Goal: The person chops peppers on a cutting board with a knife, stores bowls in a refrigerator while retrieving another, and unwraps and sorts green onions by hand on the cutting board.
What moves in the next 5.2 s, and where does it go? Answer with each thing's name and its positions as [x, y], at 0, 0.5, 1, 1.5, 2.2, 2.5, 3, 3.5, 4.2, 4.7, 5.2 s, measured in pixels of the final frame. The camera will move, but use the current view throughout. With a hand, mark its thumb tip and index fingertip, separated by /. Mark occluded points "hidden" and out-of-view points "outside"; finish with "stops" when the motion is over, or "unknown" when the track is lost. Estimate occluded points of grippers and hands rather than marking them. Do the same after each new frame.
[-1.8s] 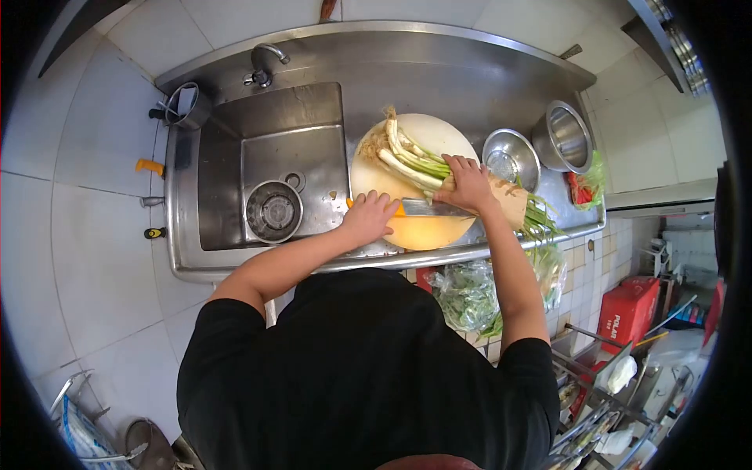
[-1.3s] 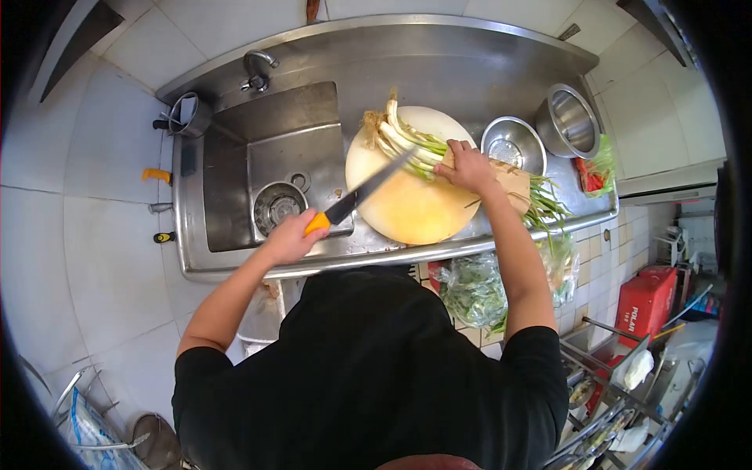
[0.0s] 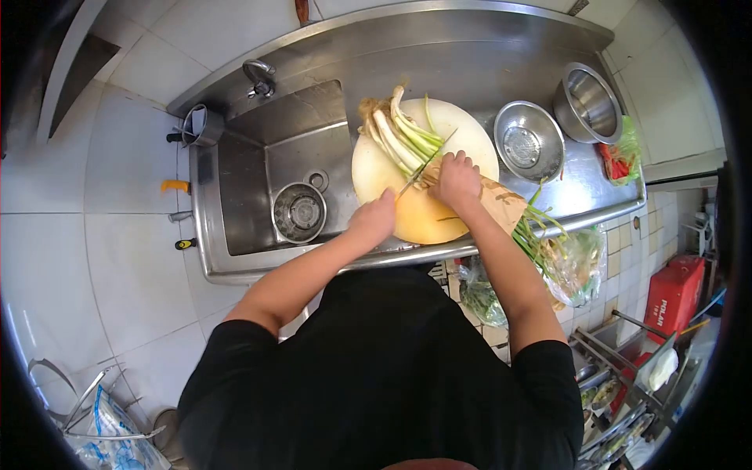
orange-handled knife: [416, 177] [384, 212] [327, 229] [361, 201] [466, 201] [480, 200] [387, 162] [380, 160] [377, 150] [349, 147] [387, 159]
bunch of green onions: [468, 190] [495, 208] [502, 220] [509, 232] stops
brown paper wrapper: [493, 202] [489, 201] [468, 194] stops
bunch of white onion root ends: [397, 132] [397, 132] [405, 136] [387, 126] [610, 181] [625, 276] [566, 250] stops
clear plastic bag: [573, 266] [573, 266] [573, 266] [573, 266] [573, 266] [573, 266] [576, 266] [630, 283] [664, 301] [568, 262] [609, 277]
left hand: [388, 209]/[385, 202] [353, 253]/[346, 242] [307, 254]/[308, 258] [351, 210]/[352, 216] [454, 245]/[443, 236] [488, 258]/[477, 256] [396, 222]/[392, 202] [387, 214]/[388, 189] [384, 204]/[382, 178] [366, 204]/[358, 178] [418, 228]/[409, 193]
right hand: [437, 189]/[451, 165] [431, 196]/[454, 161] [403, 104]/[432, 98] [375, 151]/[404, 122] [576, 213]/[614, 212] [614, 273]/[625, 275] [584, 280]/[586, 285] [670, 266]/[667, 265] [685, 315]/[700, 298] [532, 261]/[557, 267] [603, 318]/[617, 300]

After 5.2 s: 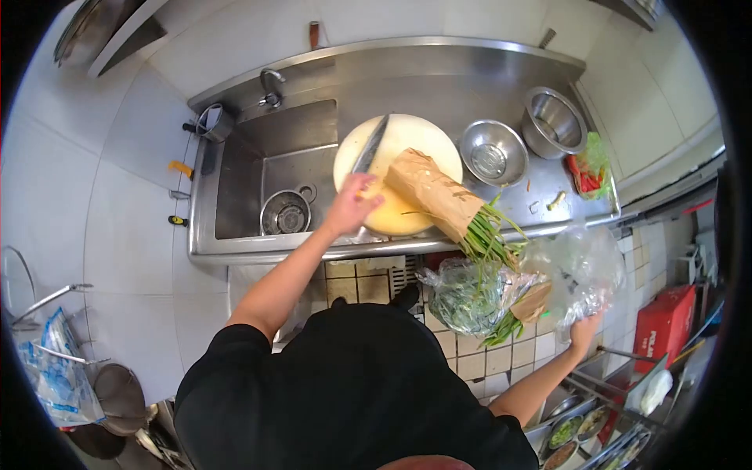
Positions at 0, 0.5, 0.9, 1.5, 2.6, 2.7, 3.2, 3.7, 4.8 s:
orange-handled knife: [364, 157] [360, 168] [360, 168] [360, 168] [360, 168] [360, 168] [360, 168] [360, 168] [340, 134]
bunch of green onions: [472, 226] [472, 226] [479, 216] [464, 219] [456, 198] [456, 198] [424, 173] [435, 181] [436, 184]
brown paper wrapper: [435, 193] [435, 193] [427, 185] [436, 200] [410, 176] [409, 173] [311, 92] [209, 280] [258, 296]
clear plastic bag: [578, 270] [247, 269] [242, 312] hidden [256, 287] [256, 287] [256, 287] [256, 287] hidden
left hand: [381, 203]/[376, 175] [223, 280]/[218, 262] [232, 293]/[226, 281] [409, 205]/[431, 171] [366, 156]/[382, 150] [363, 147]/[374, 145] [259, 97]/[264, 93] [196, 304]/[196, 298] [319, 160]/[317, 143]
right hand: [577, 309]/[589, 289] [255, 306]/[240, 262] [399, 214]/[432, 162] [437, 242]/[471, 175] [459, 211]/[463, 195] [458, 210]/[462, 193] [444, 202]/[456, 184] [418, 160]/[441, 126] [414, 182]/[419, 146]

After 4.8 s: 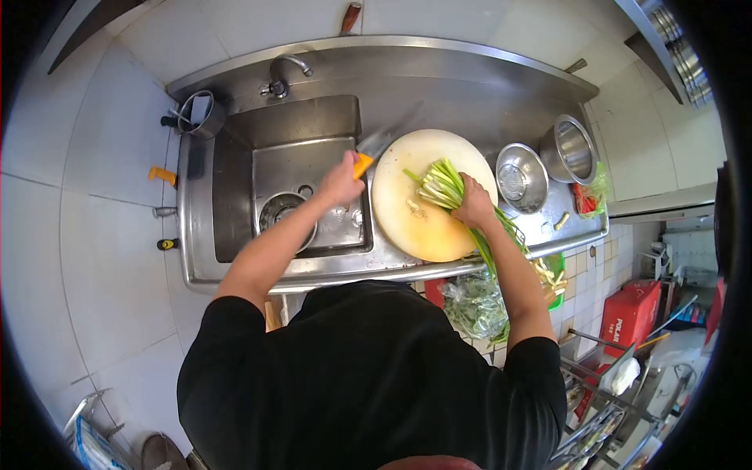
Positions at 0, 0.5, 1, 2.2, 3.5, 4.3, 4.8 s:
orange-handled knife: [374, 146] [399, 128] [405, 125] stops
bunch of green onions: [463, 202] [464, 190] [464, 189] [453, 207] [473, 199] [478, 208] [465, 200]
wilted onion leaves: hidden hidden hidden hidden [462, 227] [471, 224] [443, 200]
left hand: [357, 181]/[352, 158] [387, 135]/[381, 133] [331, 220]/[330, 218] [409, 214]/[425, 183] [432, 222]/[431, 205] [441, 151]/[437, 165] [434, 157]/[430, 137]
right hand: [457, 211]/[464, 172] [449, 203]/[466, 159] [451, 202]/[466, 159] [472, 222]/[490, 194] [459, 227]/[461, 224] [509, 162]/[503, 157] [471, 169]/[469, 166]

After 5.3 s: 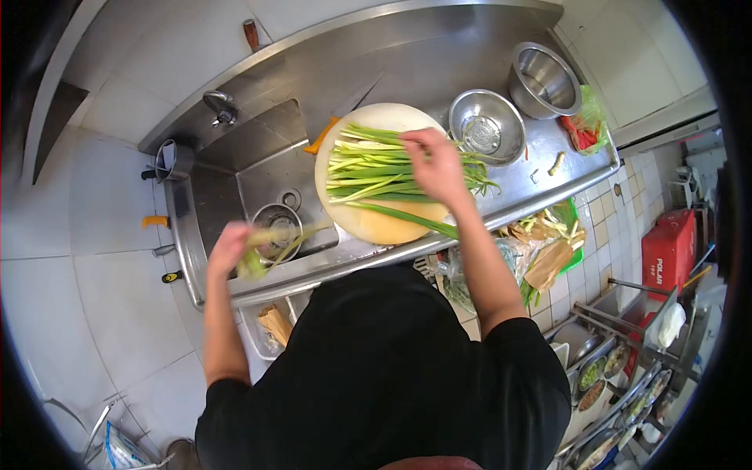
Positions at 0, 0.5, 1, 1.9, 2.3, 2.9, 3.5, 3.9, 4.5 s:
bunch of green onions: [397, 167] [395, 168] [411, 170] [407, 178] [408, 174] [404, 175] [402, 176] [403, 177] [409, 180]
wilted onion leaves: [264, 244] [279, 359] hidden hidden hidden hidden hidden hidden hidden
left hand: [249, 236]/[264, 241] [282, 266]/[280, 261] [412, 207]/[420, 199] [421, 203]/[424, 194] [407, 210]/[408, 202] [377, 207]/[376, 201] [383, 218]/[387, 209] [375, 217]/[373, 201] [424, 224]/[429, 217]
right hand: [407, 146]/[405, 134] [433, 193]/[436, 186] [423, 211]/[428, 207] [455, 175]/[461, 176] [439, 196]/[447, 194] [436, 216]/[431, 209] [423, 218]/[428, 206] [415, 227]/[415, 205] [462, 235]/[468, 237]

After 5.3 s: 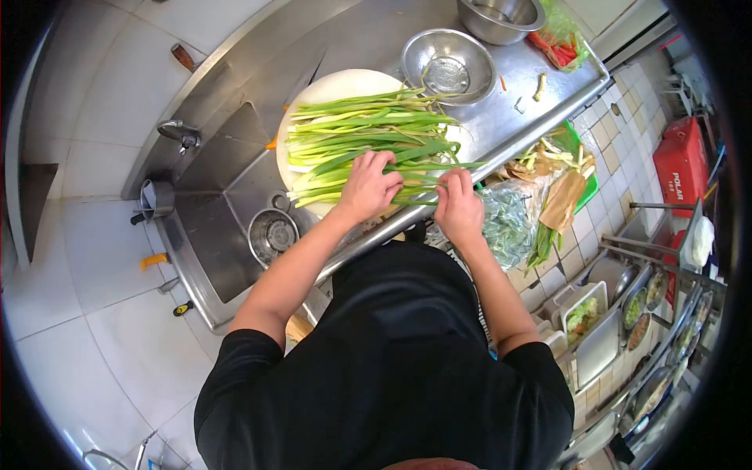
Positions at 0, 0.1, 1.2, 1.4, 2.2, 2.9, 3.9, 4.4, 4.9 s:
left hand: [397, 189]/[399, 178] [397, 189]/[400, 180] [390, 175]/[386, 162] [388, 183]/[389, 174] [392, 220]/[388, 215] [349, 193]/[351, 181] [393, 157]/[388, 139] [387, 179]/[389, 171] [394, 191]/[402, 181]
right hand: [437, 189]/[441, 181] [423, 192]/[428, 183] [420, 164]/[427, 153] [420, 192]/[432, 187] [414, 151]/[420, 152] [425, 155]/[428, 146] [433, 142]/[436, 129] [400, 186]/[409, 179] [429, 179]/[425, 175]

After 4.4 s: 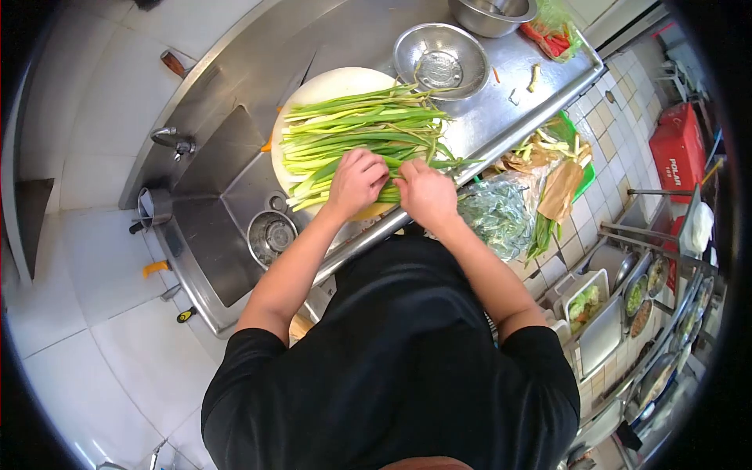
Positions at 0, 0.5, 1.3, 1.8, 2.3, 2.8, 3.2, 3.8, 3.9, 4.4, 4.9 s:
single green onion stalk: hidden hidden [383, 208] [353, 222] [351, 224] [345, 256] hidden hidden hidden hidden hidden
left hand: [384, 177]/[385, 169] [391, 189]/[399, 179] [366, 181]/[371, 170] [355, 161]/[357, 152] [335, 238]/[329, 232] [273, 252]/[278, 243] [341, 181]/[333, 161] [395, 169]/[403, 161] [395, 170]/[403, 160] [405, 151]/[405, 137] [411, 125]/[414, 119]
right hand: [397, 184]/[405, 177] [426, 176]/[421, 171] [427, 187]/[432, 178] [381, 221]/[391, 202] [367, 230]/[375, 230] [438, 241]/[440, 226] [425, 163]/[425, 155] [413, 176]/[417, 171] [414, 170]/[417, 171] [577, 134]/[577, 135] [534, 148]/[538, 152]

